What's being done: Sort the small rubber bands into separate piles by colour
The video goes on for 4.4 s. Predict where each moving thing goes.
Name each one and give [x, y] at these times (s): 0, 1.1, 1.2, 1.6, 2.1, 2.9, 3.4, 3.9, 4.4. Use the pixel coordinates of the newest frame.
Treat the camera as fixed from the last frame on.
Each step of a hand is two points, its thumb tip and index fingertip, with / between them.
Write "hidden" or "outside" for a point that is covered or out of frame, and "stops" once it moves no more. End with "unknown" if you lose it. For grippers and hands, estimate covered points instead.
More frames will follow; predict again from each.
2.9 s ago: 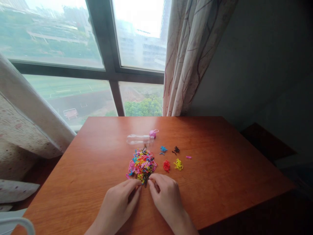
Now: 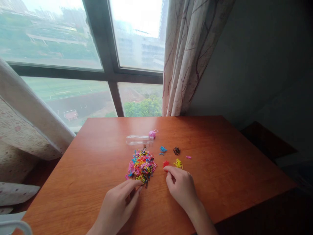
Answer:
black rubber band: [142, 185] [177, 150] [177, 150] hidden hidden hidden hidden hidden hidden
blue rubber band: hidden hidden hidden [140, 183] [140, 183] [138, 184] [138, 188] [136, 189] [163, 152]
left hand: [138, 189]/[143, 187] [174, 153]/[173, 146] [174, 152]/[173, 146] [166, 148]/[165, 148] [137, 186]/[141, 182] [134, 185]/[138, 184] [134, 185]/[137, 183] [132, 184]/[134, 183] [133, 185]/[137, 184]
right hand: [171, 174]/[163, 171] [161, 191]/[152, 188] [161, 191]/[152, 188] [161, 190]/[152, 188] [155, 186]/[153, 189] [145, 186]/[141, 190] [145, 189]/[143, 194] [145, 189]/[142, 193] [167, 152]/[166, 155]

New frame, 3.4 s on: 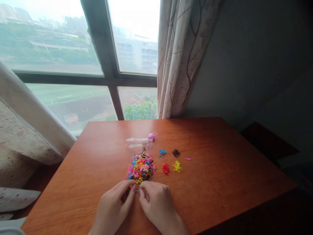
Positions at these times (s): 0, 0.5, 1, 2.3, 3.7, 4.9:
blue rubber band: [137, 191] [136, 192] [162, 154] hidden hidden hidden
black rubber band: hidden hidden [146, 183] [147, 184] [152, 175] hidden
left hand: [133, 188]/[137, 186] [132, 187]/[134, 186] [133, 188]/[137, 187] [144, 187]/[143, 188] [147, 179]/[150, 181] [158, 160]/[160, 162]
right hand: [145, 192]/[142, 196] [144, 192]/[142, 196] [166, 154]/[165, 157] [160, 188]/[157, 195] stops

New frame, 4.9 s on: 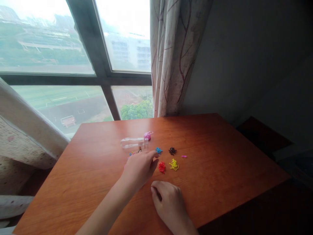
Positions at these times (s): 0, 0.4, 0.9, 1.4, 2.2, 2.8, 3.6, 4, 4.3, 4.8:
black rubber band: hidden hidden [143, 183] [143, 184] [173, 152] hidden hidden hidden hidden hidden
yellow rubber band: hidden hidden hidden hidden hidden hidden [136, 182] [137, 182] [139, 181] [148, 172]
left hand: [154, 160]/[156, 161] [134, 187]/[137, 187] [132, 191]/[135, 189] [132, 191]/[136, 190] [133, 192]/[136, 191] [133, 191]/[136, 190] [130, 187]/[134, 181] [131, 188]/[134, 186] [133, 186]/[136, 185] [141, 175]/[143, 176]
right hand: [157, 188]/[153, 193] [156, 188]/[154, 194] [146, 188]/[144, 187] [144, 186]/[143, 187] [176, 153]/[175, 151] [161, 174]/[158, 178] [151, 187]/[148, 192] stops

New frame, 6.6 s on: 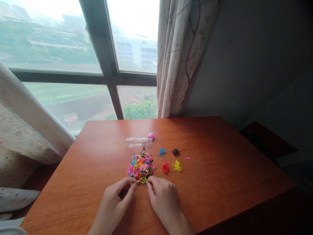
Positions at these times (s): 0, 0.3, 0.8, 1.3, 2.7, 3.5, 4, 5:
black rubber band: [147, 180] [148, 182] [150, 180] [177, 152] hidden hidden hidden hidden
yellow rubber band: hidden hidden hidden [148, 183] [148, 182] [163, 176] [179, 167] hidden
right hand: [152, 184]/[149, 187] [153, 184]/[149, 188] [155, 182]/[151, 184] [180, 152]/[179, 153] [154, 184]/[149, 183] [165, 179]/[162, 182] [182, 168]/[180, 168] [163, 183]/[158, 185]

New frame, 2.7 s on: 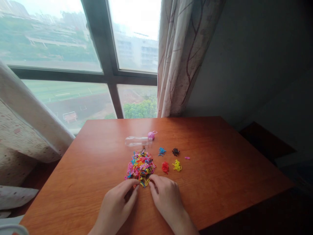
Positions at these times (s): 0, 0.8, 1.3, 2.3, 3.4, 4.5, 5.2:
yellow rubber band: [148, 181] [163, 175] [178, 166] hidden hidden hidden hidden
yellow rubber band: hidden hidden hidden [140, 180] [178, 164] hidden hidden
left hand: [136, 188]/[140, 186] [137, 187]/[141, 186] [136, 188]/[140, 187] [137, 185]/[140, 183] [173, 164]/[174, 166] [138, 192]/[141, 192] [138, 191]/[142, 193]
right hand: [153, 183]/[149, 183] [165, 179]/[162, 181] [182, 168]/[179, 168] [163, 183]/[157, 185] [164, 186]/[161, 190] [153, 189]/[151, 189] [152, 188]/[150, 193]

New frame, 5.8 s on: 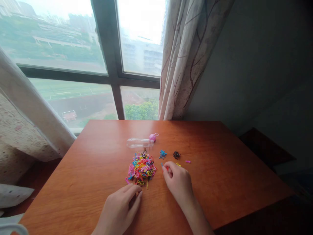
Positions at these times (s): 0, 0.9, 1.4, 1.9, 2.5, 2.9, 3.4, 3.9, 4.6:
yellow rubber band: hidden [142, 184] [141, 183] [143, 183] [144, 183] [173, 173] [175, 169] hidden hidden
left hand: [139, 194]/[142, 196] [137, 193]/[142, 191] [136, 187]/[138, 181] [137, 187]/[140, 184] [137, 189]/[140, 188] [165, 173]/[167, 177] [170, 167]/[170, 169] [137, 191]/[141, 191] [137, 194]/[141, 194]
right hand: [165, 168]/[164, 171] [160, 186]/[158, 191] [158, 189]/[157, 195] [158, 189]/[156, 195] [158, 189]/[156, 195] [161, 191]/[157, 193] [160, 190]/[156, 193] [157, 190]/[156, 194] [153, 189]/[151, 193]

